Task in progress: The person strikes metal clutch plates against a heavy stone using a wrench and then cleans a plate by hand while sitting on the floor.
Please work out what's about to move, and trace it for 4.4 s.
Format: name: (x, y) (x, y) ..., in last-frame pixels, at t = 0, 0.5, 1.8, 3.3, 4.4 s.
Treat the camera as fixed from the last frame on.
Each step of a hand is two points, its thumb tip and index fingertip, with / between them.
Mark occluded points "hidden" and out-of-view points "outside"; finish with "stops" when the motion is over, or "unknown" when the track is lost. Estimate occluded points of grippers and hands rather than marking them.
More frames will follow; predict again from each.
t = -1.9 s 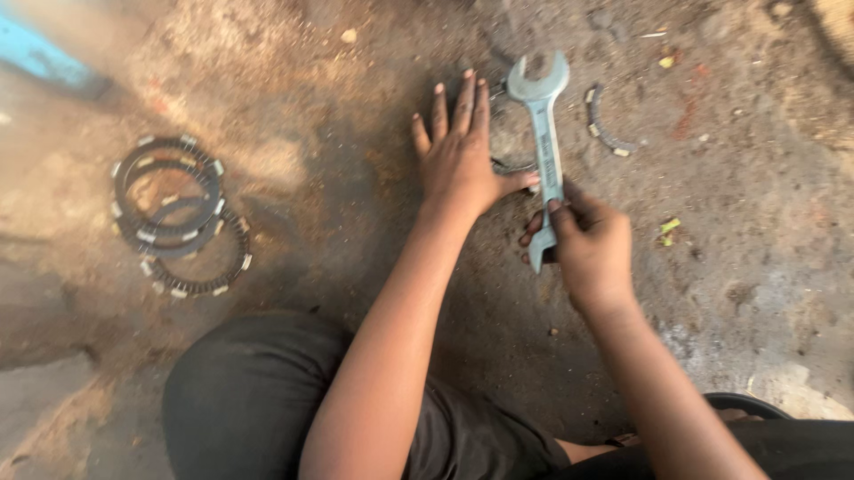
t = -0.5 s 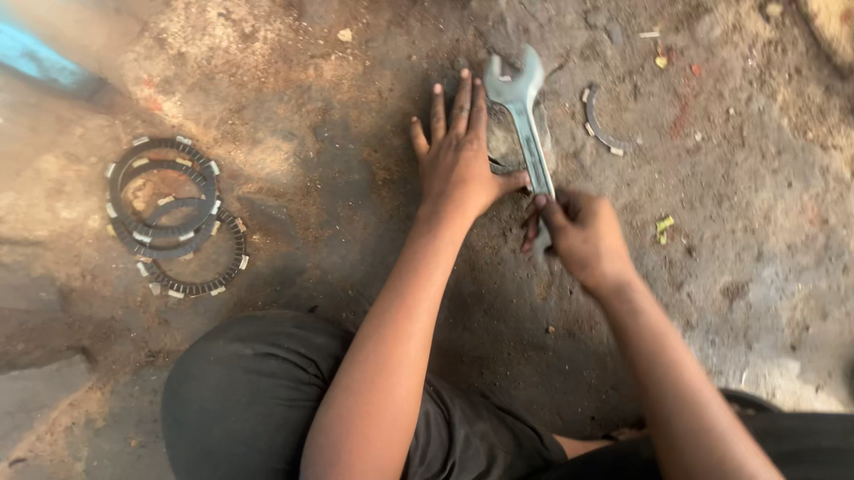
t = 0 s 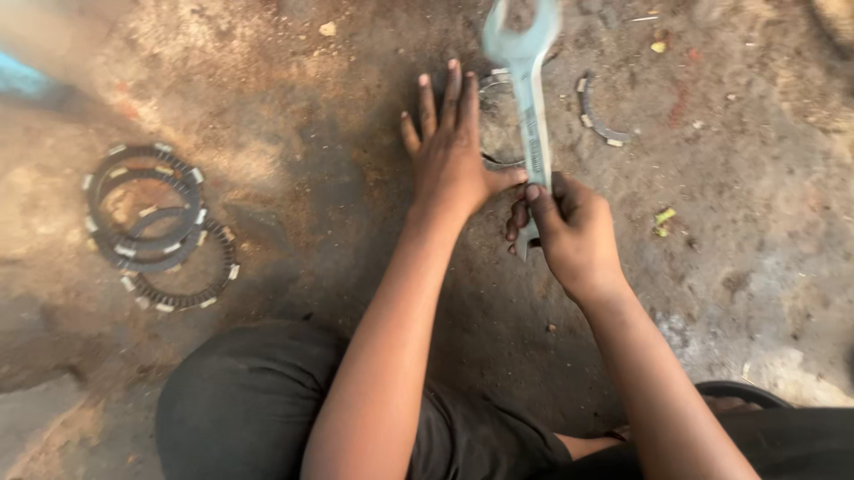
silver open-ended wrench: (531, 117) (525, 124) (562, 120) (543, 135) (529, 130)
right hand: (532, 188)/(520, 199) (525, 200)/(524, 212) (543, 199)/(563, 148) (546, 195)/(551, 161) (541, 187)/(533, 166)

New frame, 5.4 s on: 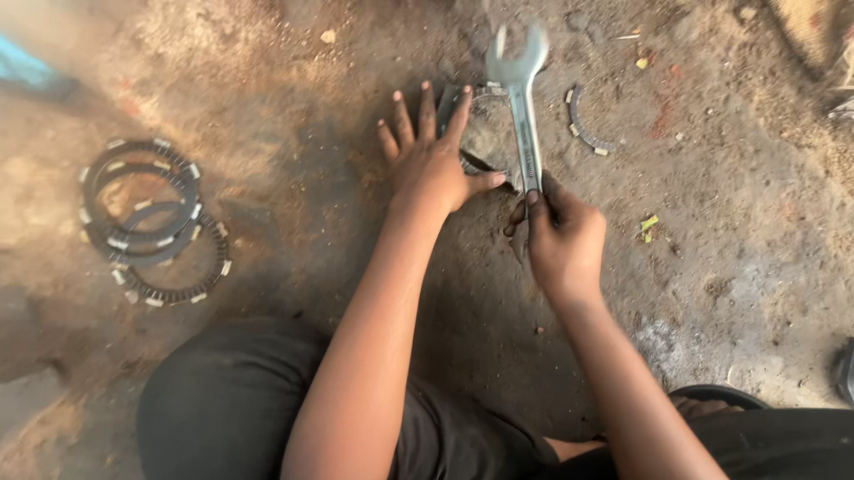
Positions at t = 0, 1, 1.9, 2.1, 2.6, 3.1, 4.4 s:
silver open-ended wrench: (524, 133) (551, 115) (557, 112) (526, 125) (526, 146) (553, 113) (532, 138)
right hand: (531, 195)/(536, 170) (547, 185)/(537, 188) (553, 186)/(544, 174) (538, 186)/(532, 187) (533, 197)/(529, 180) (550, 182)/(538, 191) (541, 184)/(536, 182)

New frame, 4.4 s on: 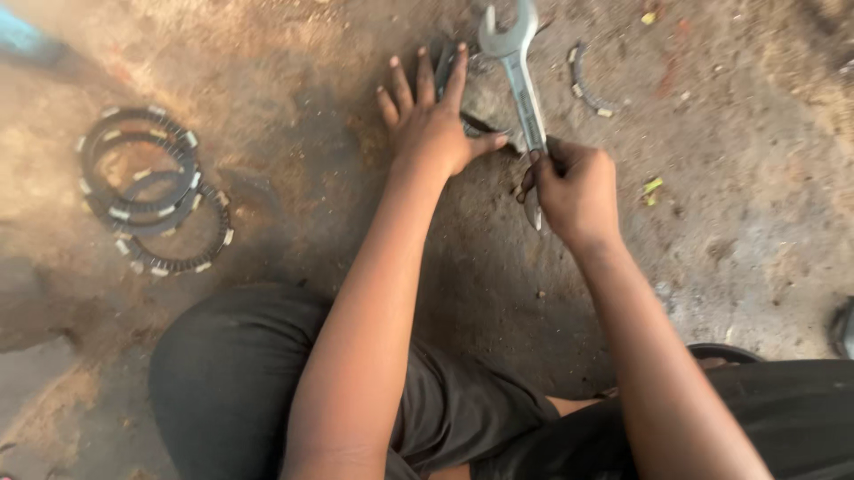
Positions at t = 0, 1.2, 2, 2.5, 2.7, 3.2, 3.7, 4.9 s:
silver open-ended wrench: (526, 104) (515, 105) (547, 79) (579, 117) (578, 117) (573, 119) (541, 83) (516, 105)
right hand: (536, 149)/(531, 148) (526, 154)/(524, 153) (555, 136)/(558, 123) (579, 148)/(574, 136) (582, 143)/(580, 141) (571, 144)/(569, 137) (541, 146)/(547, 110) (525, 154)/(518, 138)

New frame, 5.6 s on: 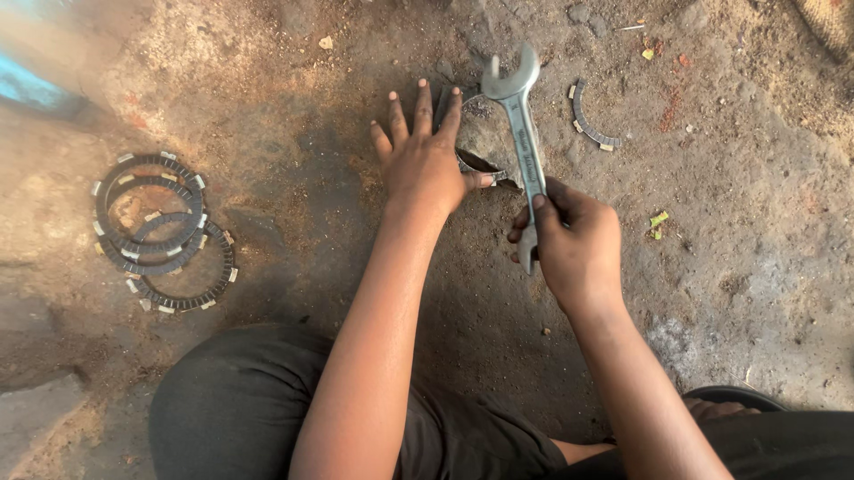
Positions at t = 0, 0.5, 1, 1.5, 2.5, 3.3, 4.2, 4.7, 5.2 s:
silver open-ended wrench: (524, 149) (510, 142) (514, 148) (531, 128) (510, 143) (509, 148) (561, 104) (522, 146) (525, 137)
right hand: (539, 199)/(531, 180) (527, 205)/(520, 183) (520, 222)/(525, 189) (533, 203)/(540, 161) (529, 198)/(528, 161) (527, 208)/(525, 176) (556, 174)/(547, 158) (533, 194)/(525, 174) (534, 183)/(527, 163)

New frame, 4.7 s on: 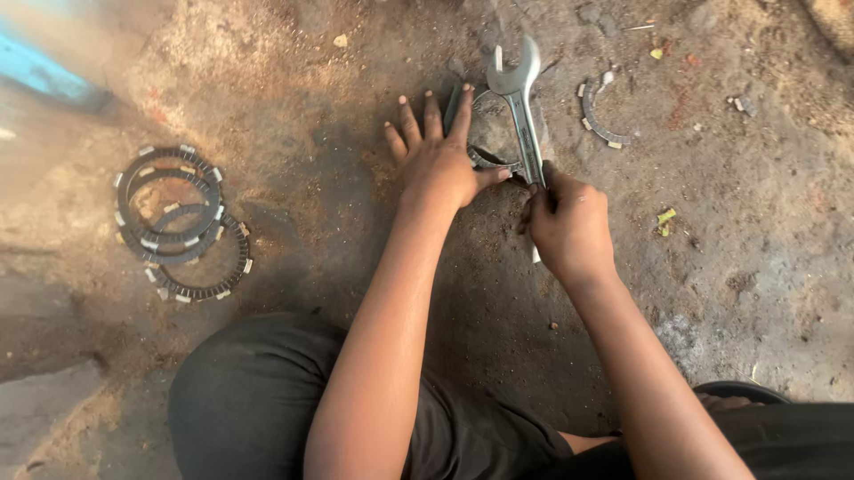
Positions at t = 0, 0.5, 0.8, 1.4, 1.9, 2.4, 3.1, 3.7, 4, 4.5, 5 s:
silver open-ended wrench: (526, 140) (529, 131) (568, 158) (587, 105) (599, 123) (594, 127) (600, 129) (612, 136) (584, 138) (561, 151) (533, 133)
broken half-ring clutch plate: (474, 131) (467, 125) (470, 131) (469, 130) (467, 103) (474, 101) (499, 90) (493, 94) (476, 81) (489, 93) (486, 84)
left hand: (512, 174)/(466, 84) (500, 176)/(458, 84) (511, 167)/(464, 79) (482, 152)/(467, 77) (468, 106)/(463, 125) (443, 102)/(436, 96) (478, 108)/(453, 73) (442, 121)/(434, 98) (465, 107)/(430, 42) (478, 137)/(483, 113) (477, 122)/(431, 74)
right hand: (537, 187)/(529, 168) (538, 177)/(531, 157) (572, 189)/(557, 168) (584, 167)/(584, 131) (600, 170)/(592, 152) (600, 177)/(592, 155) (610, 182)/(601, 152) (624, 182)/(614, 149) (596, 191)/(586, 159) (571, 199)/(559, 167) (542, 204)/(553, 166)

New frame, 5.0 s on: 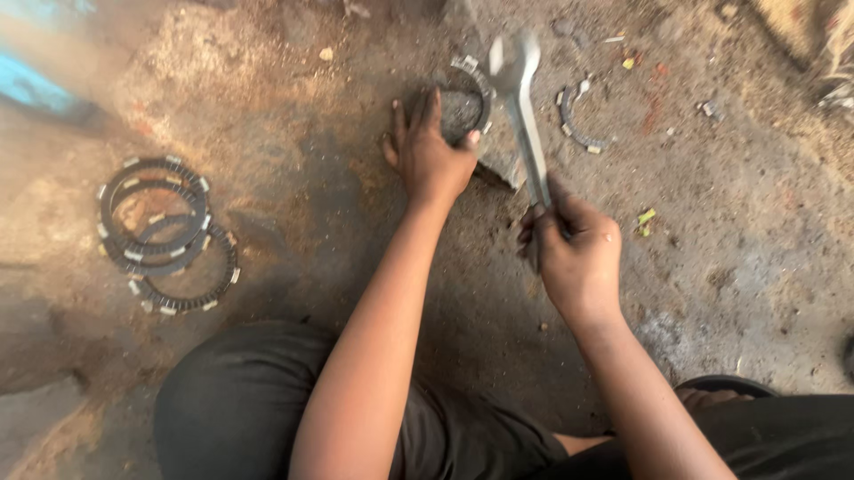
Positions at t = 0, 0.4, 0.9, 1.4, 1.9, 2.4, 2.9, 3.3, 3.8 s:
silver open-ended wrench: (530, 144) (537, 138) (690, 303) (840, 196) (509, 158) (534, 130) (528, 123) (524, 122) (516, 143)
left hand: (474, 135)/(430, 89) (473, 140)/(431, 89) (470, 138)/(428, 88) (463, 141)/(421, 92) (469, 138)/(428, 87) (463, 142)/(451, 78) (465, 138)/(420, 85) stops
right hand: (540, 211)/(549, 176) (542, 213)/(554, 170) (696, 327)/(667, 291) (839, 215)/(815, 173) (525, 230)/(530, 177) (547, 207)/(561, 140) (538, 208)/(552, 140) (537, 204)/(542, 144) (535, 218)/(538, 158)

